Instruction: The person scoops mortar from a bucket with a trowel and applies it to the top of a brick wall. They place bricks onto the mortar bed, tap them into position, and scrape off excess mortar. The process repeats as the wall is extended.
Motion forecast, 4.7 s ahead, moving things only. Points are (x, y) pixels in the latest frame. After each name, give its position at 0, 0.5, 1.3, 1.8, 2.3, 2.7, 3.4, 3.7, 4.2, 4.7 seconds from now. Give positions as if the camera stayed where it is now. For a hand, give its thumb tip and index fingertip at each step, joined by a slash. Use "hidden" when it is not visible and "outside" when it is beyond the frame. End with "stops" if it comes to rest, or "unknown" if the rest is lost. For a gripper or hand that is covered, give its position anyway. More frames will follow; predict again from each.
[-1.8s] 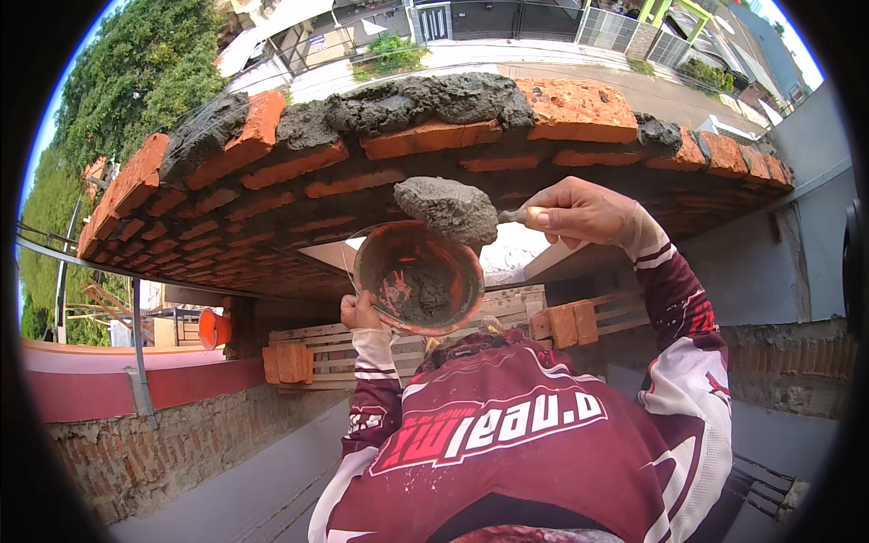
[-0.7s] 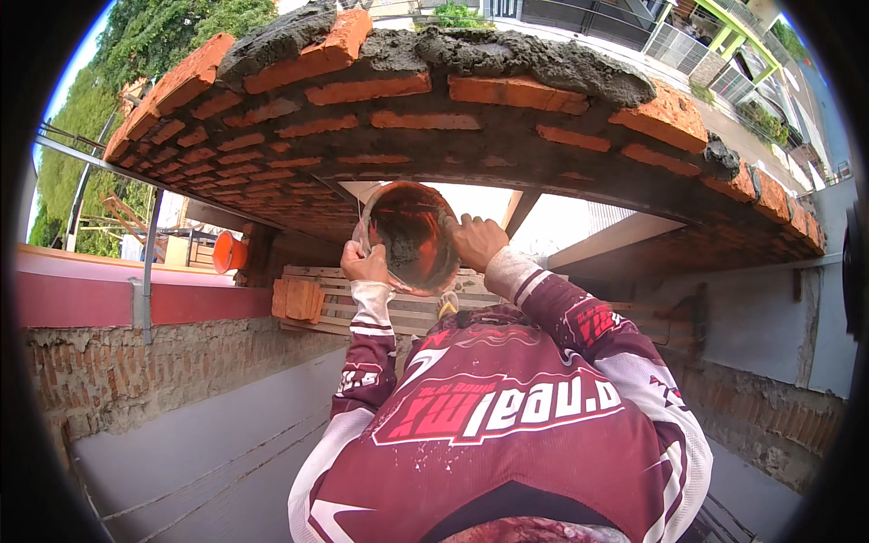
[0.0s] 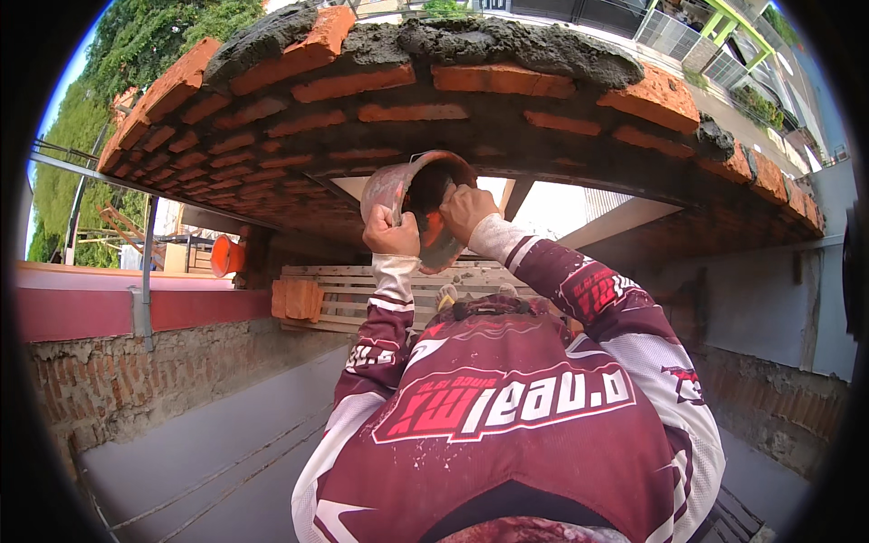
orange mortar bucket: (418, 206) (425, 209) (427, 209) (425, 205) (420, 214) (411, 195) (444, 212) (431, 233) (418, 237) (411, 245)
wooden-handled trowel: (445, 194) (452, 206) (433, 225) (449, 216) (415, 227) (478, 182) (451, 241) (505, 103) (452, 1) (471, 21)
left hand: (397, 213)/(385, 227) (368, 210)/(355, 224) (379, 207)/(367, 220) (396, 213)/(381, 227) (358, 223)/(344, 236) (383, 208)/(373, 222) (382, 229)/(377, 239) (381, 257)/(377, 267) (377, 262)/(371, 271) (375, 267)/(367, 276)
right hand: (456, 219)/(462, 210) (473, 226)/(471, 212) (451, 241)/(461, 219) (471, 229)/(476, 226) (460, 249)/(456, 247) (492, 212)/(497, 199) (498, 248)/(495, 262) (586, 121)/(581, 147) (509, 23)/(525, 30) (526, 60)/(511, 35)

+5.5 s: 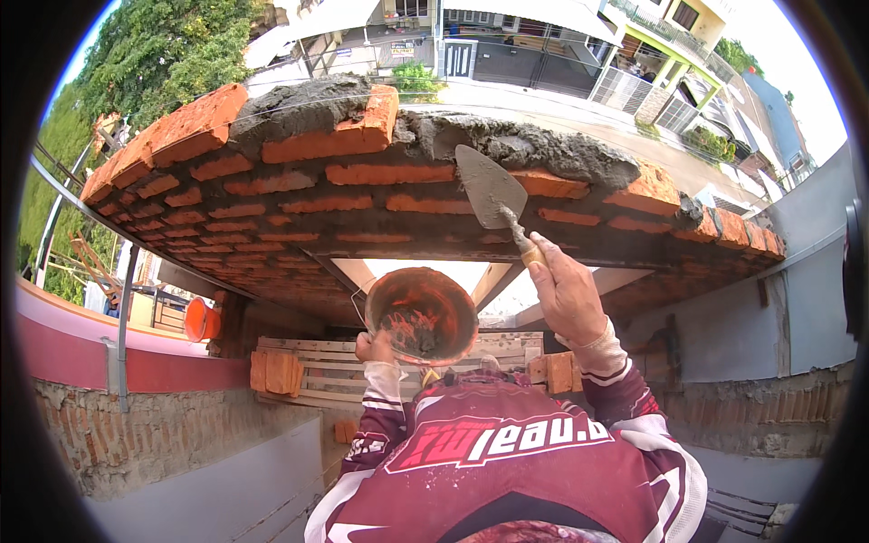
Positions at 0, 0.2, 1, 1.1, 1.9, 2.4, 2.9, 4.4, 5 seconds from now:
orange mortar bucket: (421, 316) (421, 317) (418, 310) (419, 307) (412, 313) (408, 318) (414, 309) (437, 300) (406, 318)
wooden-handled trowel: (496, 197) (495, 151) (474, 131) (498, 134) (538, 117) (664, 178) (500, 180) (434, 333) (513, 134)
left hand: (384, 330)/(375, 339) (386, 329)/(375, 336) (383, 314)/(371, 318) (384, 312)/(374, 315) (380, 318)/(368, 323) (375, 324)/(364, 330) (376, 319)/(367, 325) (402, 313)/(390, 327) (385, 344)/(380, 348)
right hand: (533, 258)/(534, 230) (559, 207)/(548, 175) (533, 159)/(538, 152) (556, 161)/(562, 156) (566, 151)/(566, 126) (677, 233)/(677, 222) (489, 241)/(487, 227) (458, 348)/(459, 349) (556, 186)/(545, 155)

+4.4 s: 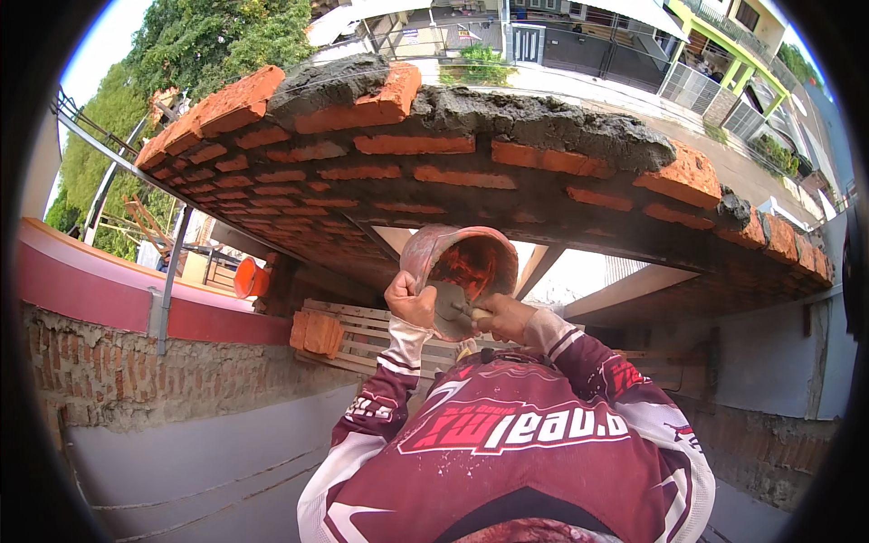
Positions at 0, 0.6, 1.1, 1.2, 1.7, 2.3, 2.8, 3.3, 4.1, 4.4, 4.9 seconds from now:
orange mortar bucket: (459, 276) (436, 294) (409, 327) (402, 338) (390, 452) hidden hidden hidden hidden hidden hidden
wooden-handled trowel: (455, 310) (521, 108) (519, 184) (508, 235) (536, 289) (554, 325) (563, 321) (497, 317) (432, 314) (431, 309) (444, 309)
left hand: (424, 285)/(410, 297) (412, 316)/(407, 320) (407, 333)/(404, 336) (405, 339)/(405, 346) (389, 476)/(400, 468) (403, 372)/(420, 382) (534, 327)/(524, 317) (482, 339)/(471, 341) (418, 342)/(409, 337) (415, 339)/(409, 332) (419, 345)/(407, 333)
right hand: (477, 327)/(479, 329) (565, 161)/(557, 131) (563, 247)/(551, 217) (550, 275)/(539, 251) (564, 293)/(570, 287) (563, 337)/(565, 340) (551, 332)/(545, 328) (532, 368)/(528, 374) (568, 374)/(586, 393) (572, 375)/(599, 368) (580, 365)/(589, 362)

